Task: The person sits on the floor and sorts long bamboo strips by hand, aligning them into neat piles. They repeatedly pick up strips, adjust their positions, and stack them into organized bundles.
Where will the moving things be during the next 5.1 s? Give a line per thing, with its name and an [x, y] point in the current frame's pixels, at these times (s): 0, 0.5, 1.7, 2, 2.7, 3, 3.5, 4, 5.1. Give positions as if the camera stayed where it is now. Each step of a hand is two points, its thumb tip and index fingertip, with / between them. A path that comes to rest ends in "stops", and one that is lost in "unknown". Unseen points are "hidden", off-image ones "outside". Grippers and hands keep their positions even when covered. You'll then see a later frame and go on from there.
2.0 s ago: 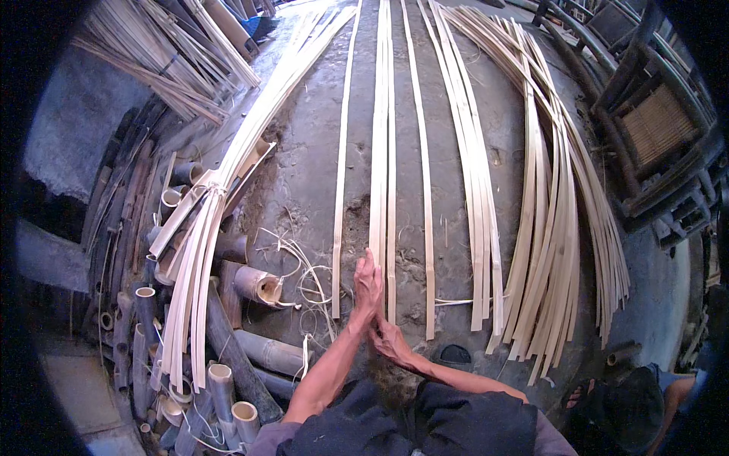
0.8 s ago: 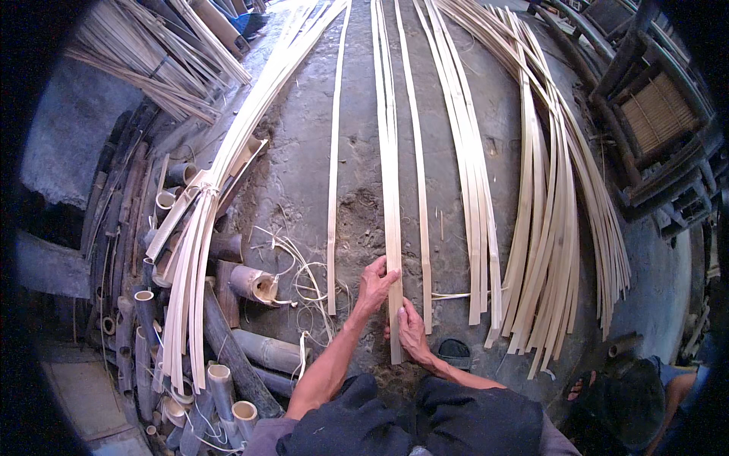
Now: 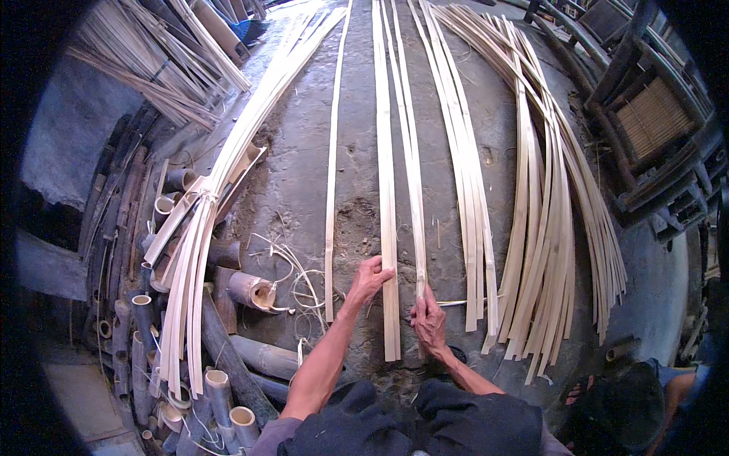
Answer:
long pale bamboo strip: [459, 162] [459, 162] [459, 162] [462, 166] [462, 166] [435, 164] [432, 165] [441, 164] [406, 162]
left hand: [393, 271]/[393, 264] [394, 272]/[388, 259] [420, 275]/[421, 252] [420, 277]/[421, 252] unknown
right hand: [420, 299]/[422, 280] [411, 304]/[417, 284] [416, 291]/[418, 280] [458, 287]/[472, 270] [452, 293]/[466, 279] [436, 298]/[446, 283] [436, 298]/[437, 283] [437, 297]/[451, 278] [402, 309]/[412, 288]

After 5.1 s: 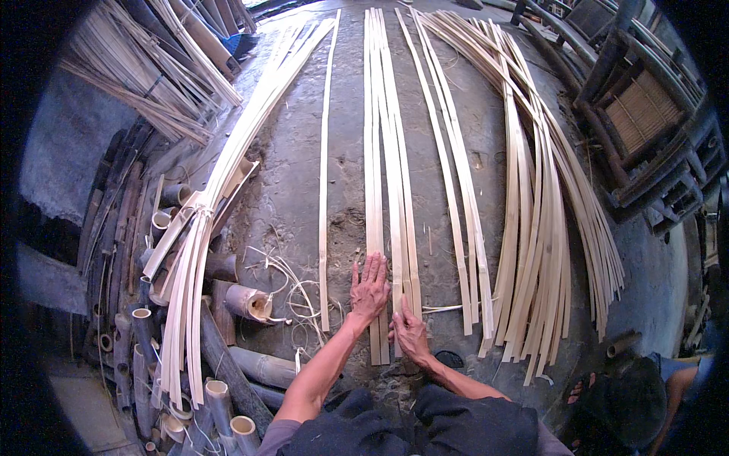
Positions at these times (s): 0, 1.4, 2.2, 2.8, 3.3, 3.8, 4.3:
long pale bamboo strip: [392, 171] [361, 172] [353, 171] [339, 173] [339, 180] [333, 178] [333, 178]
left hand: [386, 283]/[382, 258] [365, 268]/[353, 250] [329, 271]/[317, 261] [334, 274]/[324, 255] [341, 285]/[340, 270] [349, 279]/[336, 263] unknown
right hand: [396, 316]/[405, 295] [363, 335]/[368, 303] [358, 320]/[364, 286] [347, 306]/[351, 273] [348, 315]/[352, 282] [461, 295]/[473, 281] [463, 293]/[475, 277]

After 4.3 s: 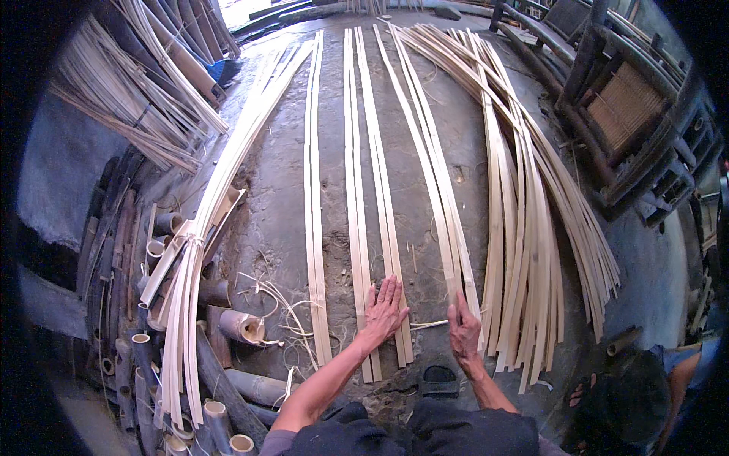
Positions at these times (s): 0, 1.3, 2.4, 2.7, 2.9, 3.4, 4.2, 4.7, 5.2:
long pale bamboo strip: [435, 188] [402, 193] [368, 197] [372, 197] [373, 199] [376, 201] [380, 195] stops
long pale bamboo strip: [444, 188] [444, 188] [444, 188] [444, 188] [444, 188] [444, 188] [444, 188] [446, 193] [413, 194]
right hand: [450, 308]/[462, 291] [423, 321]/[433, 305] [389, 334]/[396, 314] [393, 333]/[398, 313] [393, 335]/[395, 319] [392, 329]/[398, 305] [406, 328]/[413, 307] [463, 303]/[470, 289] [431, 316]/[437, 302]

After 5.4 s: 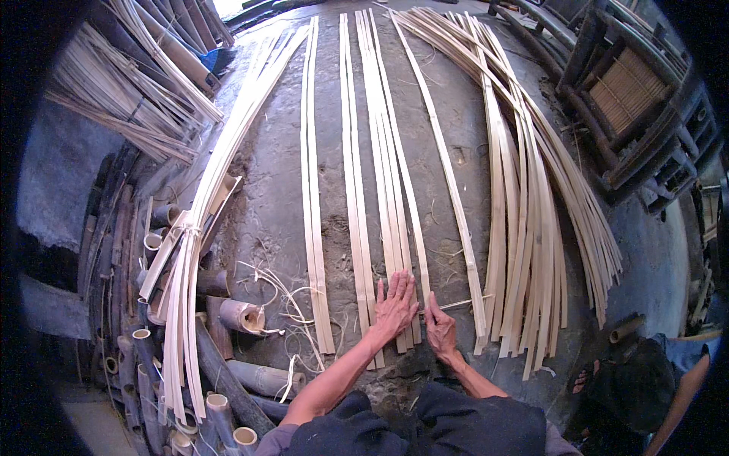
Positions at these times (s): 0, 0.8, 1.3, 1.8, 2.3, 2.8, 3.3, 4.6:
long pale bamboo strip: [406, 174] [382, 176] [382, 176] [381, 176] [373, 177] [352, 178] [346, 182] [321, 192]
left hand: [417, 305]/[411, 277] [391, 265]/[392, 261] [395, 283]/[400, 280] [392, 269]/[400, 271] [391, 274]/[392, 273] [371, 265]/[379, 265] [358, 278]/[365, 285] [332, 294]/[323, 276]
right hand: [427, 308]/[434, 292] [401, 309]/[409, 288] [398, 319]/[405, 299] [396, 315]/[400, 294] [393, 320]/[395, 298] [383, 325]/[380, 302] [371, 335]/[366, 312] [345, 333]/[348, 301]

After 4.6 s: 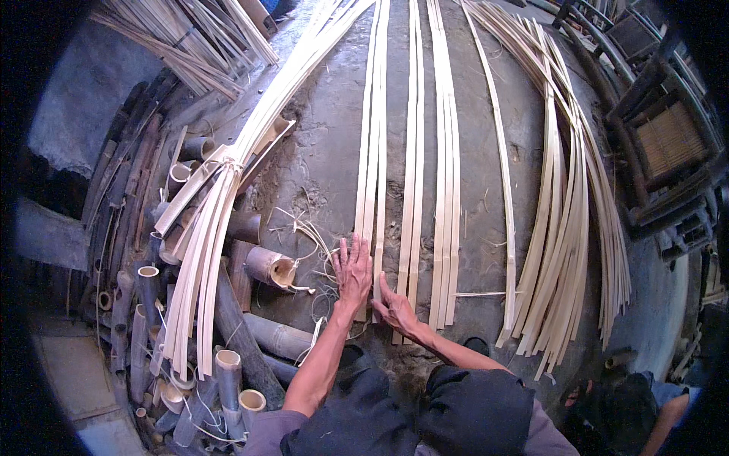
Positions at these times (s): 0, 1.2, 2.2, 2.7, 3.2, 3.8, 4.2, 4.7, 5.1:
long pale bamboo strip: [503, 156] [505, 168] [475, 162] [464, 160] [463, 159] [465, 159] [474, 162] [445, 156] [442, 153]
left hand: [369, 261]/[363, 241] [437, 286]/[431, 258] unknown
right hand: [374, 303]/[385, 271] [505, 287]/[517, 274] [470, 281]/[475, 269] [457, 274]/[463, 261] [459, 276]/[464, 262] [459, 276]/[465, 262] [463, 279]/[472, 263] [441, 277]/[449, 261] [432, 282]/[442, 263]

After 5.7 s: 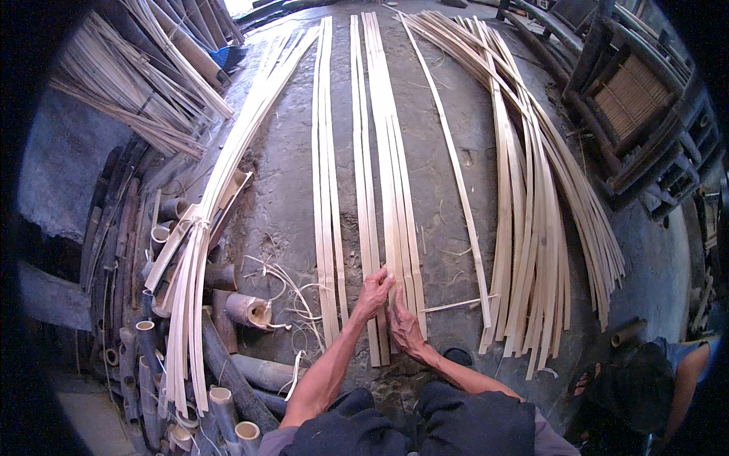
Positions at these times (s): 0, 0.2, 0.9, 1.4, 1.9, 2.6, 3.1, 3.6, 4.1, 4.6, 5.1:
long pale bamboo strip: [385, 178] [384, 177] [377, 178] [363, 179] [351, 180] [348, 182] [339, 184] [340, 186] [339, 184] [312, 184] [308, 192]
left hand: [392, 276]/[393, 274] [394, 276]/[383, 256] [391, 287]/[374, 263] [378, 273]/[360, 256] [359, 271]/[346, 256] [361, 271]/[346, 259] [354, 266]/[339, 252] [355, 278]/[342, 261] [356, 279]/[344, 263] [330, 262]/[311, 249] [319, 278]/[305, 265]
right hand: [390, 311]/[402, 286] [391, 312]/[402, 287] [384, 320]/[393, 299] [393, 330]/[396, 307] [392, 334]/[388, 319] [385, 337]/[381, 320] [359, 335]/[361, 303] [363, 337]/[361, 323] [364, 337]/[359, 319] [364, 347]/[364, 326] [366, 350]/[363, 336]

